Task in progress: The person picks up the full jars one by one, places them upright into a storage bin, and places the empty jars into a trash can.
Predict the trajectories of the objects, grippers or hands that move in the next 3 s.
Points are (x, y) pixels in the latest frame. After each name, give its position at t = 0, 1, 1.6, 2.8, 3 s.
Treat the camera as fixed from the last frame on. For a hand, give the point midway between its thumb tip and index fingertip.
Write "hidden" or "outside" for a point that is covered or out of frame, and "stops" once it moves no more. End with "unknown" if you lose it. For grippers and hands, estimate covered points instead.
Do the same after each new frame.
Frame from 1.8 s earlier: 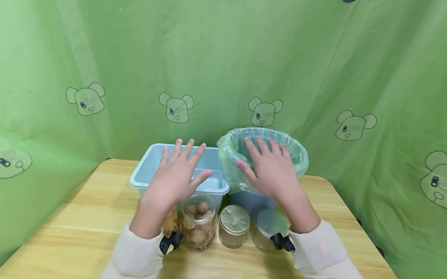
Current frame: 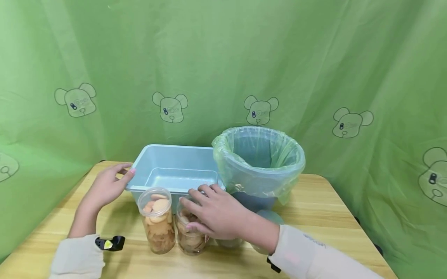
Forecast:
clear jar of brown nuts: (192, 231) (191, 233) (193, 236) (196, 225) (197, 219)
left hand: (146, 167) (139, 171) stops
right hand: (195, 212) (194, 217) (194, 224) (197, 208) (197, 201)

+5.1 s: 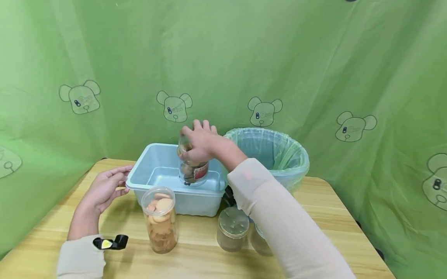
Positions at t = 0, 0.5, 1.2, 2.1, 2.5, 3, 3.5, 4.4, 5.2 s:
clear jar of brown nuts: (193, 161) (192, 173) (193, 178) stops
right hand: (192, 147) (192, 161) (194, 172) (193, 170) (191, 168) (184, 170) (176, 181) (158, 205) (155, 207)

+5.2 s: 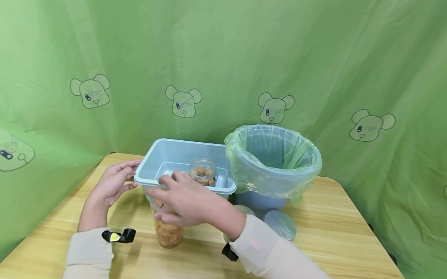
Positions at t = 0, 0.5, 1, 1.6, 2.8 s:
clear jar of orange biscuits: (168, 218) (166, 219) (167, 225) (166, 221) (164, 157)
right hand: (163, 204) (167, 212) (168, 215) (166, 209) (163, 142)

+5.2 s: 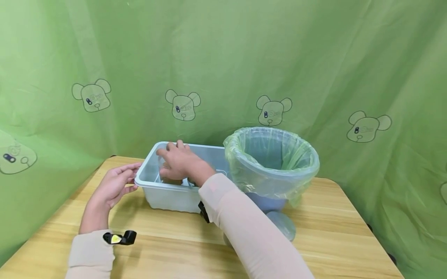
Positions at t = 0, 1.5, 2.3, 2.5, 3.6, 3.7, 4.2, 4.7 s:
right hand: (171, 162) (184, 150) (209, 140) (222, 137) (283, 139) (287, 140) (307, 143) (324, 151)

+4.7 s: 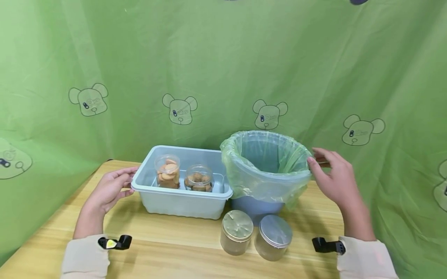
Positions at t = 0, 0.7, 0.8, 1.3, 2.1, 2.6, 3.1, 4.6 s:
left hand: (148, 171) (148, 172) (148, 172) (144, 169) (174, 165) (216, 186) (237, 205) (264, 235)

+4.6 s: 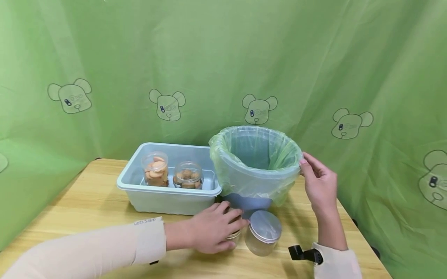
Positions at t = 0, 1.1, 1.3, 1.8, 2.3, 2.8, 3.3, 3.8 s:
empty clear jar with gold lid: (230, 233) (229, 236) (231, 235) (231, 229) (219, 210) (207, 181) (208, 153) (227, 140)
left hand: (253, 231) (253, 234) (255, 231) (257, 224) (244, 208) (232, 182) (235, 147) (253, 131)

